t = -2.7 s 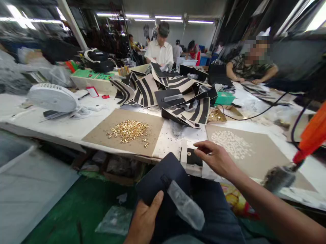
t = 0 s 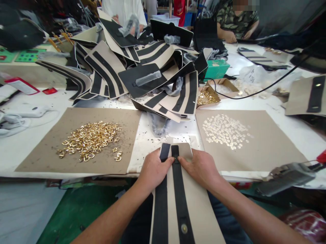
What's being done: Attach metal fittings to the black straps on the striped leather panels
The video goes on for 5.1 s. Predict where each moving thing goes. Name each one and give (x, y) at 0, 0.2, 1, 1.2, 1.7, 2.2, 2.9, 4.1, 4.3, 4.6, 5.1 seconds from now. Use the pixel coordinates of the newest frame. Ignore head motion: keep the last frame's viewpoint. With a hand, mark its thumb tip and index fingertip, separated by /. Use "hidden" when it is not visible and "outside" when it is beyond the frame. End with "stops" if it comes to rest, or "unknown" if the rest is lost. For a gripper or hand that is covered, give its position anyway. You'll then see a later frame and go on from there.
beige panel with black straps: (181, 200) (181, 203) (181, 199) (181, 201) (180, 206) stops
small metal backing plate: hidden hidden (208, 141) (207, 143) (209, 146) (180, 168) (175, 165) (174, 158) (175, 162) stops
left hand: (173, 157)/(173, 153) (171, 158)/(166, 137) (176, 165)/(177, 157) (177, 166)/(177, 157) (178, 169)/(177, 160) (179, 169)/(177, 159) (179, 171)/(177, 160) (179, 170)/(178, 159) (178, 169)/(177, 159) stops
right hand: (180, 156)/(185, 153) (181, 156)/(185, 152) (211, 143)/(208, 142) (211, 144)/(208, 144) (211, 146)/(210, 148) (182, 169)/(185, 173) (179, 166)/(177, 169) (178, 159)/(179, 161) (189, 165)/(187, 158) (296, 197)/(312, 184) (269, 170)/(252, 168)

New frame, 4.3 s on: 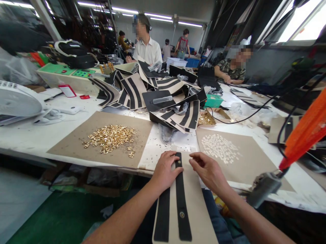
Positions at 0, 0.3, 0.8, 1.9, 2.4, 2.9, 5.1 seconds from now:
beige panel with black straps: (180, 199) (182, 198) (182, 199) (182, 198) (175, 167) (175, 168) hidden
gray electric screwdriver: (263, 189) (263, 189) (259, 171) (197, 139) (187, 144) (197, 142) (233, 168)
left hand: (181, 168)/(181, 159) (181, 165)/(182, 159) (181, 167)/(182, 161) (184, 168)/(183, 158) (177, 163)/(178, 158) (178, 167)/(181, 160) (179, 167)/(174, 169)
right hand: (192, 160)/(190, 158) (268, 191)/(282, 186) (246, 166)/(238, 170) (178, 144)/(184, 148) (170, 148)/(177, 151) (184, 141)/(186, 149) (251, 157)/(237, 156)

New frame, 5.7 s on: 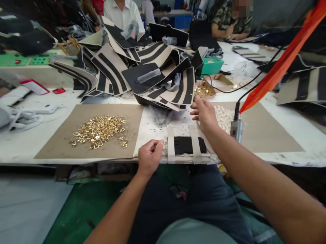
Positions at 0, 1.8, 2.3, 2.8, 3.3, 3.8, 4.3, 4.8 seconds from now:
beige panel with black straps: (173, 94) (181, 75) (170, 173) (149, 206) (143, 206) (144, 202) (154, 198) (160, 193)
gold metal fitting: hidden hidden hidden hidden (117, 150) (128, 141) (168, 129) (176, 144)
left hand: (162, 142)/(163, 148) (158, 142)/(158, 153) (134, 155)/(140, 143) (133, 183)/(145, 172) (124, 200)/(136, 183) (122, 192)/(132, 177) (133, 181)/(136, 167) (142, 174)/(145, 164)
right hand: (197, 97)/(195, 100) (211, 93)/(205, 93) unknown

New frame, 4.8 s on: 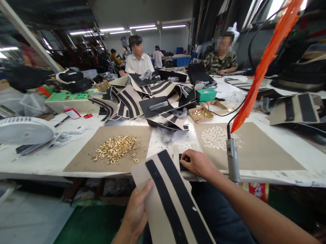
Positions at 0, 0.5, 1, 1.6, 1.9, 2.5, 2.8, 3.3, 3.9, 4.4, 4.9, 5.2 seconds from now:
beige panel with black straps: (169, 202) (169, 199) (169, 198) (183, 212) (192, 226) (189, 194) (190, 191) (188, 191) (188, 188) (188, 185) (187, 183) (187, 187)
left hand: (155, 182)/(156, 175) (154, 179)/(157, 173) (155, 179)/(156, 172) (169, 185)/(172, 179) (182, 205)/(182, 197) (180, 161)/(178, 159) (179, 159)/(178, 157) (178, 159)/(171, 147) (182, 161)/(182, 154) (181, 160)/(181, 153) (181, 160)/(181, 154) (182, 163)/(181, 155)
right hand: (183, 160)/(183, 160) (183, 159)/(182, 161) (184, 160)/(181, 161) (190, 159)/(182, 167) (185, 196)/(184, 193) (186, 158)/(191, 162) (186, 156)/(191, 160) (185, 156)/(190, 157) (191, 151)/(193, 153) (237, 149)/(237, 151) (230, 150)/(228, 151) (231, 152)/(229, 154)

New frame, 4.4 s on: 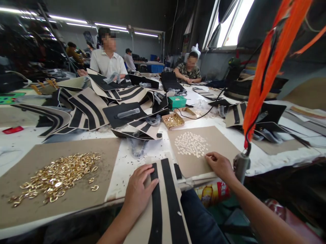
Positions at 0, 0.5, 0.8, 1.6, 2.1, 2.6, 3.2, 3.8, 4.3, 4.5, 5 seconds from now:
beige panel with black straps: (162, 209) (162, 207) (162, 212) (159, 213) (160, 207) (162, 214) (161, 216) (160, 219) (158, 217) (157, 215) (159, 219)
gray electric screwdriver: (241, 167) (241, 167) (241, 167) (241, 167) (241, 167) (223, 162) (205, 157) (162, 146) (160, 151) (159, 150) (149, 155)
small metal backing plate: hidden (199, 157) (200, 158) (152, 175) (154, 177) (154, 177) (154, 177) hidden hidden hidden hidden
left hand: (155, 178)/(155, 170) (155, 179)/(154, 171) (155, 182)/(155, 173) (155, 183)/(154, 172) (155, 182)/(154, 173) (157, 183)/(156, 175) (158, 183)/(156, 176) (158, 185)/(157, 175) (158, 182)/(157, 173) stops
right hand: (206, 156)/(206, 158) (201, 158)/(199, 158) (202, 159)/(201, 161) (156, 174)/(155, 177) (181, 175)/(180, 171) unknown

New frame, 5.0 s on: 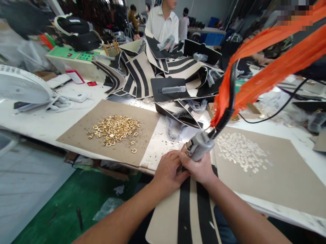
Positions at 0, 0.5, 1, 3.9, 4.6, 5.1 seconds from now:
gray electric screwdriver: (199, 146) (226, 156) (291, 213) outside stops
gold metal fitting: hidden hidden hidden (163, 151) (187, 166) (186, 167)
right hand: (179, 155)/(185, 158) (202, 160)/(201, 161) (279, 214)/(279, 212) (163, 154)/(164, 153) (190, 169)/(188, 168) (189, 168)/(186, 167)

